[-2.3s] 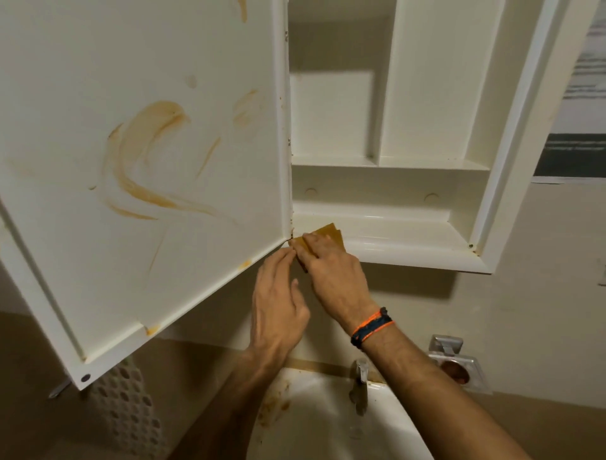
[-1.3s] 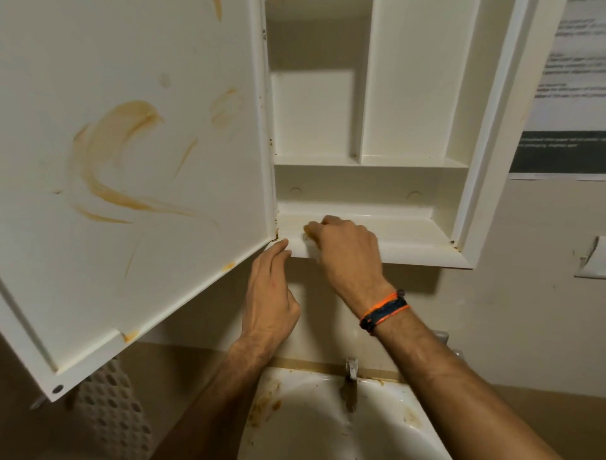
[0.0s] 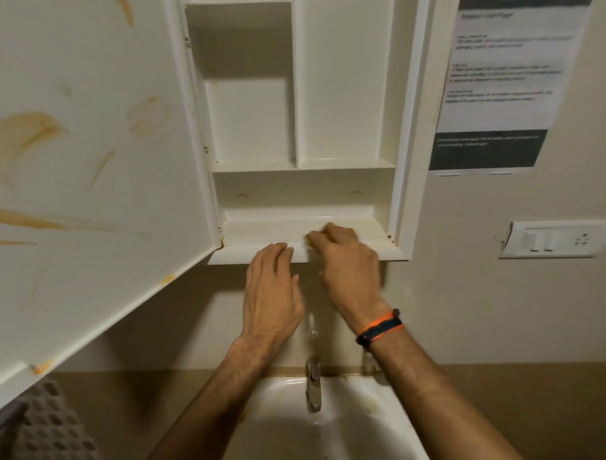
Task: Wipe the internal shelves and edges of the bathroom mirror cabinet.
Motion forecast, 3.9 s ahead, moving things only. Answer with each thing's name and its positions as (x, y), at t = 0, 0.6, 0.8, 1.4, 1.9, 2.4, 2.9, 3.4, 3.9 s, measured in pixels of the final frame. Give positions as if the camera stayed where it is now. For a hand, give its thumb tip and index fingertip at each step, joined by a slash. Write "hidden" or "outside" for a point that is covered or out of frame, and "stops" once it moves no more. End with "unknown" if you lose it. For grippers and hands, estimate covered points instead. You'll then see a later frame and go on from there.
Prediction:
yellow cleaning cloth: (311, 241) (412, 267) (396, 247) (388, 248) (392, 241) (377, 239) (389, 251) (388, 250) (399, 257)
left hand: (294, 278)/(288, 250) (338, 276)/(330, 248) (352, 276)/(344, 248) stops
right hand: (320, 246)/(315, 236) (426, 269)/(417, 263) (408, 262)/(395, 243) (404, 251)/(396, 247) (408, 251)/(395, 238) (392, 254)/(383, 224) (408, 263)/(392, 236) (407, 272)/(391, 237) (408, 270)/(402, 243)

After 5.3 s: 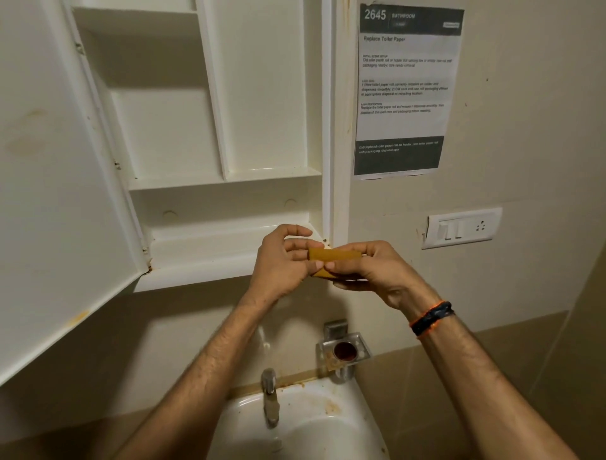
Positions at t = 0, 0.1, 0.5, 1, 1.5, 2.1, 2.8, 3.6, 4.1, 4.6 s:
yellow cleaning cloth: (334, 260) (339, 250) (326, 241) (323, 241) (350, 232) (334, 215) (345, 187) outside outside (332, 10)
left hand: (323, 265)/(311, 236) (321, 258)/(311, 233) (306, 272)/(306, 255) (303, 279)/(306, 265) (313, 258)/(307, 230) (314, 210)/(309, 205) (328, 164)/(327, 174) outside outside outside
right hand: (327, 269)/(327, 258) (331, 256)/(334, 244) (339, 259)/(324, 251) (338, 263)/(321, 250) (348, 235)/(354, 219) (343, 193)/(331, 201) (342, 175)/(337, 167) outside outside (331, 42)/outside

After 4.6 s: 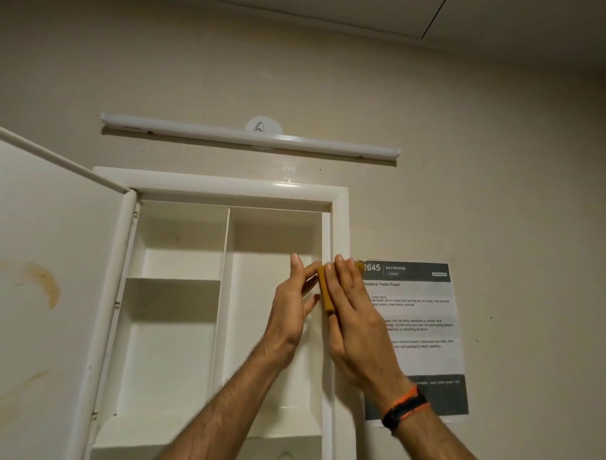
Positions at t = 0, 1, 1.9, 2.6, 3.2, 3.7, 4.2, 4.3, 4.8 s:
yellow cleaning cloth: (329, 285) (330, 373) outside outside outside outside (336, 446) (338, 452) (353, 376)
left hand: (296, 257)/(324, 260) (293, 339)/(324, 337) (292, 382)/(321, 379) (305, 458)/(304, 428) outside/(303, 425) outside/(303, 424) outside/(304, 425) outside/(305, 424) (313, 395)/(307, 340)
right hand: (329, 306)/(330, 261) (331, 399)/(331, 346) outside/(333, 455) outside outside outside outside/(347, 428) outside/(340, 446) (374, 420)/(366, 363)

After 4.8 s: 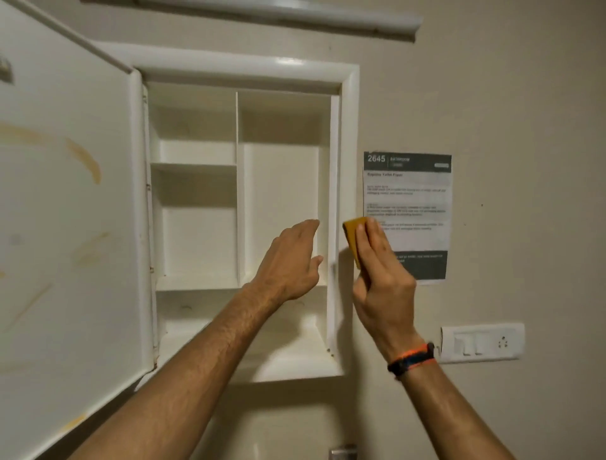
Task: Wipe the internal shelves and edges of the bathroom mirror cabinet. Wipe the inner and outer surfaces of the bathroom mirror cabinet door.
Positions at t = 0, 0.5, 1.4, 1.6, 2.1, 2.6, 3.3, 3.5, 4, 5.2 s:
yellow cleaning cloth: (354, 237) (342, 232) (343, 210) (351, 208) (274, 192) (187, 162) (84, 37) (31, 16) (103, 58) outside
left hand: (321, 254)/(316, 215) (322, 239)/(329, 197) (327, 245)/(331, 201) (332, 236)/(320, 202) (221, 203)/(204, 199) (86, 134)/(79, 87) outside outside outside outside
right hand: (369, 267)/(366, 226) (340, 269)/(342, 230) (345, 246)/(342, 206) (357, 228)/(356, 191) (282, 200)/(286, 176) (188, 161)/(192, 141) (114, 65)/(89, 10) (45, 46)/outside (116, 99)/(98, 33) outside

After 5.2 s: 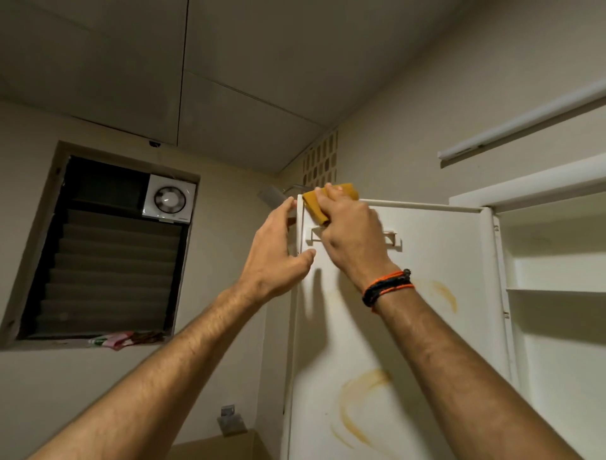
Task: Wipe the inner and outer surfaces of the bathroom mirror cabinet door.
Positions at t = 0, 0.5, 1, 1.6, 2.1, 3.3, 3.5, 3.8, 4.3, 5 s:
yellow cleaning cloth: (325, 201) (303, 201) (296, 288) (296, 346) (294, 379) outside outside outside outside outside
left hand: (312, 251)/(294, 196) (289, 264)/(285, 222) (250, 285)/(289, 280) (230, 346)/(280, 351) (225, 384)/(280, 407) outside outside outside outside outside
right hand: (333, 218)/(321, 179) (304, 220)/(292, 183) (294, 315)/(284, 277) (295, 381)/(282, 334) (296, 415)/(284, 367) outside outside outside outside outside

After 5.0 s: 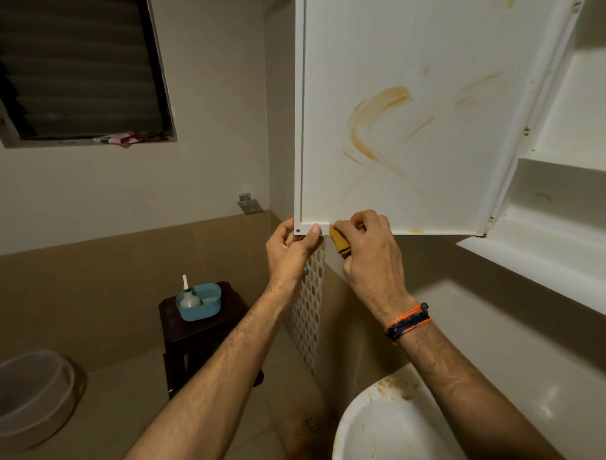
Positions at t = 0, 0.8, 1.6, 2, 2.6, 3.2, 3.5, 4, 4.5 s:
yellow cleaning cloth: (342, 239) (345, 243) (417, 243) (391, 245) (424, 243) (453, 242) (450, 243) (463, 229) (477, 197)
left hand: (317, 230)/(305, 220) (316, 232)/(308, 223) (329, 229)/(333, 231) (359, 229)/(369, 240) (370, 230)/(376, 235) (371, 230)/(378, 234) (369, 230)/(376, 233) (375, 231)/(376, 240) (319, 190)/(289, 177)
right hand: (353, 251)/(342, 228) (356, 251)/(344, 231) (421, 244)/(420, 229) (398, 250)/(392, 234) (433, 250)/(425, 233) (458, 242)/(457, 231) (459, 251)/(456, 234) (477, 243)/(461, 209) (489, 221)/(492, 173)

